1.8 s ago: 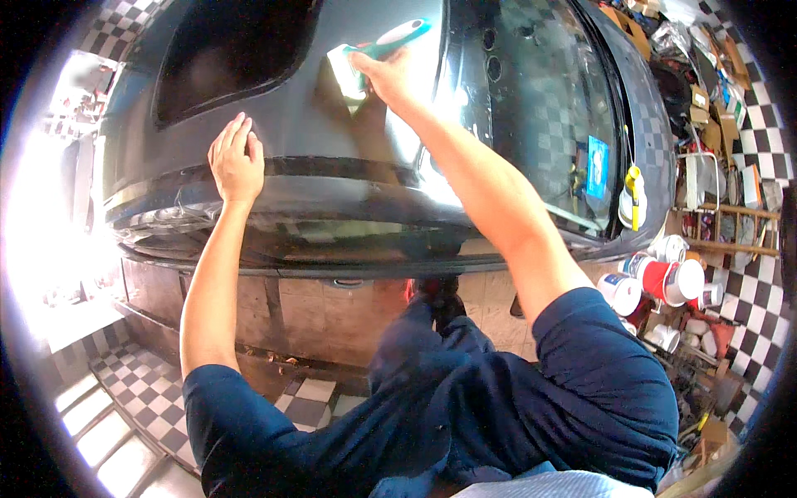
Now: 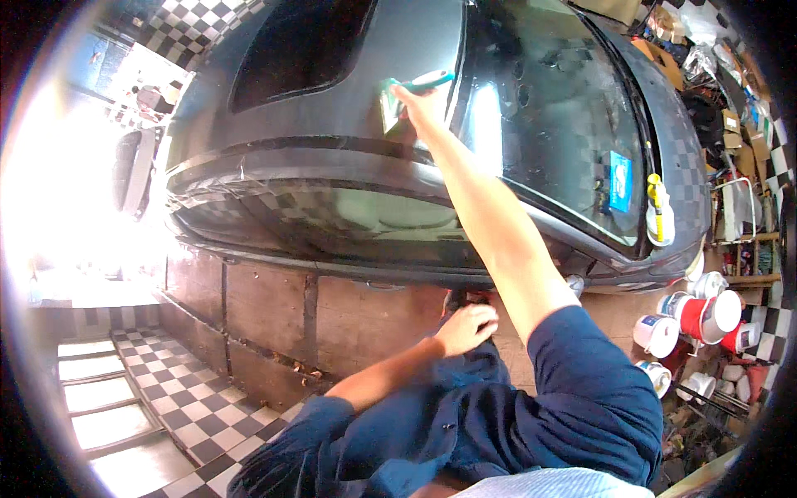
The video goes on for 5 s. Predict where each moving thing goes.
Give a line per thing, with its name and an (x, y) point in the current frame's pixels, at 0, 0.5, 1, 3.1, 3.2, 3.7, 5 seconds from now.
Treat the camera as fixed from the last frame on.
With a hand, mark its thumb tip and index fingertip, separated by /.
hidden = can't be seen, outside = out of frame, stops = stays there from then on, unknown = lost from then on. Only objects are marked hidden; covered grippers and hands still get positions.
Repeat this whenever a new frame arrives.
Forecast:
teal squeegee with yellow blade: (403, 95) (563, 245) (484, 292) (392, 440) (393, 437) (388, 408) (187, 429)
white and yellow pump sprayer: (659, 214) (659, 214) (659, 214) (386, 337) (382, 337) (356, 376) (308, 337)
left hand: (492, 326)/(491, 319) (485, 283)/(498, 295) (492, 293)/(497, 292) (398, 439)/(398, 439) (400, 434)/(400, 435) (391, 403)/(390, 402) (179, 443)/(172, 438)
right hand: (407, 90)/(415, 91) (564, 246)/(567, 242) (599, 266)/(602, 250) (404, 354)/(403, 343) (400, 354)/(400, 344) (360, 381)/(363, 376) (302, 337)/(309, 337)

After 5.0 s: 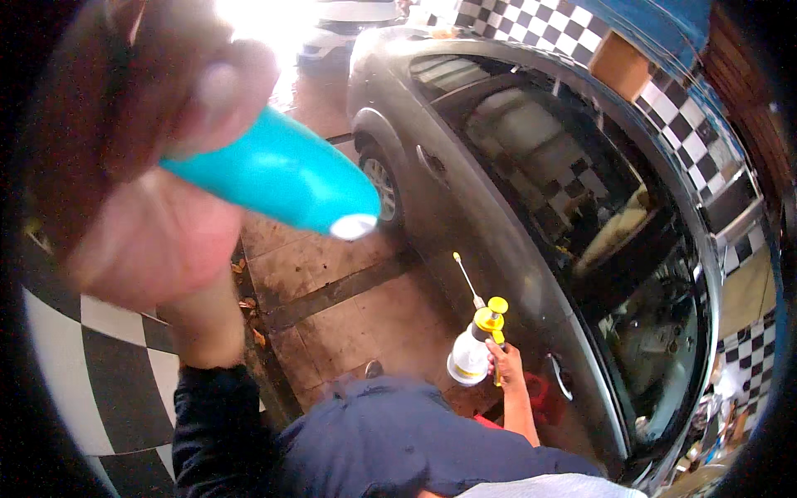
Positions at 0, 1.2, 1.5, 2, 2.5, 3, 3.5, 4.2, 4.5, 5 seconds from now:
teal squeegee with yellow blade: (268, 162) outside outside outside outside outside (390, 3) (427, 34) (439, 45) (478, 57)
white and yellow pump sprayer: (476, 346) (359, 144) (345, 104) (331, 60) (341, 64) (360, 63) (377, 62) (426, 57) (449, 59) (485, 64)
left hand: (91, 76)/outside outside outside outside outside outside (387, 5)/(393, 3) (418, 45)/(420, 45) (446, 46)/(448, 46) (485, 58)/(487, 60)
right hand: (489, 342)/(492, 351) (348, 130)/(351, 135) (335, 92)/(337, 99) (328, 59)/(328, 61) (338, 45)/(339, 49) (368, 37)/(366, 39) (380, 48)/(378, 49) (430, 44)/(425, 47) (453, 47)/(448, 49) (492, 51)/(487, 55)

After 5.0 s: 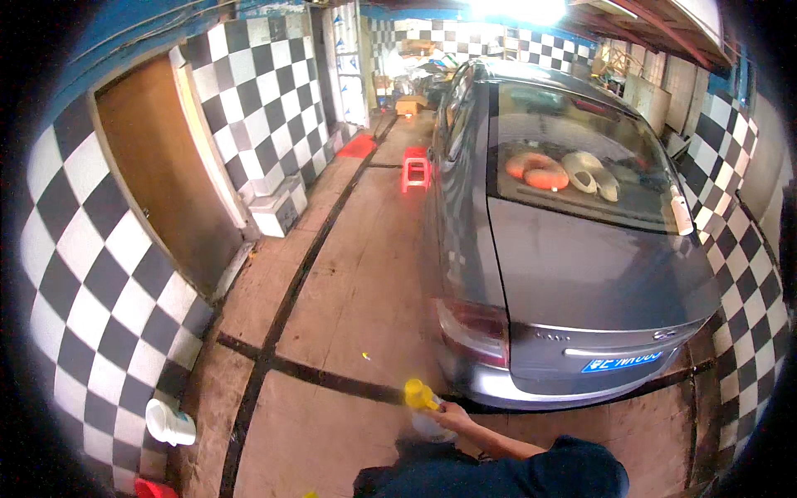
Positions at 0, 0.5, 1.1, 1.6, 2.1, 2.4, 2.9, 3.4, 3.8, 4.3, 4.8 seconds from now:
teal squeegee with yellow blade: (310, 494) (280, 387) (271, 287) (294, 236) (315, 175) (325, 167) (367, 132) (427, 83) (444, 60) (429, 60) (433, 57)
white and yellow pump sprayer: (427, 411) (389, 325) (383, 248) (387, 187) (391, 164) (401, 144) (416, 97) (431, 72) (441, 62) (442, 58) (440, 53)
left hand: (299, 476)/(286, 472) (264, 375)/(262, 373) (273, 284)/(273, 288) (296, 233)/(296, 235) (318, 175)/(318, 175) (327, 167)/(327, 168) (368, 134)/(368, 134) (427, 84)/(428, 85) (444, 59)/(445, 61) (430, 58)/(433, 64) (432, 55)/(436, 58)
right hand: (422, 407)/(429, 415) (388, 323)/(397, 332) (383, 243)/(388, 253) (391, 183)/(392, 189) (396, 161)/(396, 165) (401, 142)/(403, 146) (415, 94)/(418, 95) (418, 62)/(425, 62) (434, 59)/(440, 61) (435, 57)/(439, 60) (430, 51)/(436, 55)

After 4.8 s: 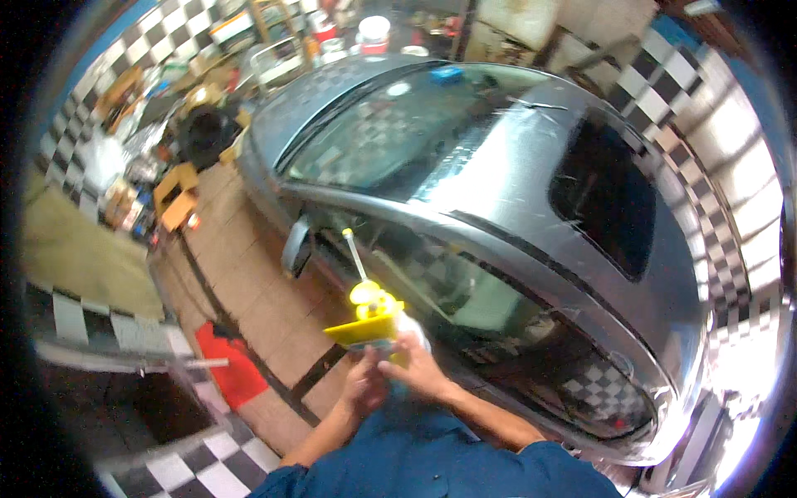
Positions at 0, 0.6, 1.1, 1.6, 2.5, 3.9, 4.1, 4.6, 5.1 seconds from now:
teal squeegee with yellow blade: (367, 342) (366, 356) (404, 375) (350, 397) (372, 450) (413, 459) (401, 458) (377, 451) (418, 418)
white and yellow pump sprayer: (384, 314) (381, 319) (389, 342) (343, 370) (363, 424) (392, 435) (382, 437) (365, 440) (402, 406)
red plastic stool: (383, 365) (383, 365) (383, 365) (383, 365) (383, 365) (358, 335) (355, 335) (346, 325) (346, 325)
left hand: (368, 348)/(386, 340) (390, 367)/(400, 349) (397, 401)/(393, 367) (303, 423)/(305, 418) (303, 400)/(303, 398) (339, 310)/(344, 314) (336, 322)/(338, 323) (328, 268)/(328, 261) (344, 175)/(344, 167)
right hand: (378, 367)/(394, 343) (388, 376)/(388, 354) (409, 404)/(407, 364) (350, 416)/(339, 402) (365, 461)/(365, 443) (387, 443)/(399, 442) (377, 443)/(390, 443) (372, 434)/(385, 434) (409, 395)/(420, 397)

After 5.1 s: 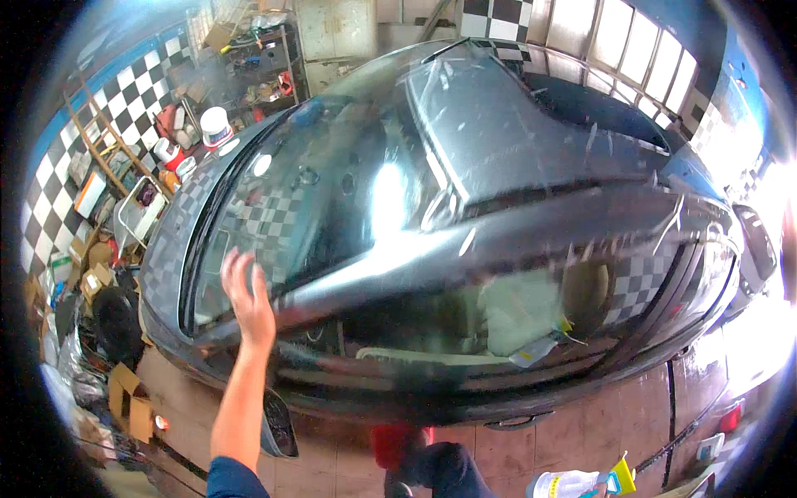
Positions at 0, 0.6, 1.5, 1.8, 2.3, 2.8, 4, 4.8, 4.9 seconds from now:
teal squeegee with yellow blade: (618, 481) hidden hidden (91, 358) hidden hidden (649, 119) stops
white and yellow pump sprayer: (570, 486) (703, 473) (105, 107) (83, 304) (113, 373) (55, 277) hidden outside outside
left hand: (257, 272)/(250, 258) (288, 287)/(278, 270) unknown
right hand: (568, 470)/(578, 458) (706, 462)/(711, 448) unknown

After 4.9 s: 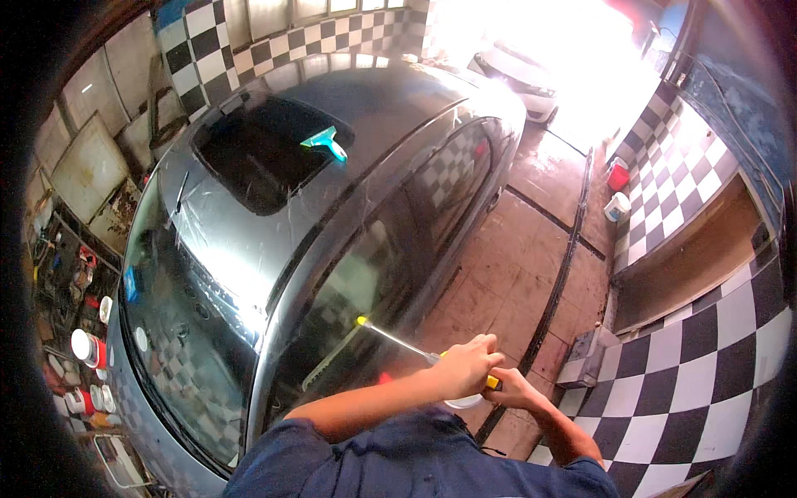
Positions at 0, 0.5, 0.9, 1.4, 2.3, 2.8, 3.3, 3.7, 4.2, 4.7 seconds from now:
white and yellow pump sprayer: (466, 388) (454, 373) (429, 374) (418, 377) (413, 364) (448, 366) (439, 383) (438, 382) (431, 390) (410, 392)
left hand: (491, 380)/(498, 363) (484, 388)/(492, 371) (480, 386)/(483, 368) (477, 383)/(478, 359) (452, 371)/(449, 355) (282, 344)/(277, 360) (278, 343)/(274, 350) (271, 342)/(270, 344) (262, 327)/(263, 327) (223, 304)/(224, 299)
right hand: (481, 393)/(486, 385) (483, 395)/(480, 383) (475, 381)/(469, 363) (467, 381)/(460, 359) (454, 370)/(446, 359) (472, 376)/(472, 366) (459, 390)/(461, 382) (457, 392)/(460, 383) (451, 399)/(454, 391) (441, 393)/(438, 400)

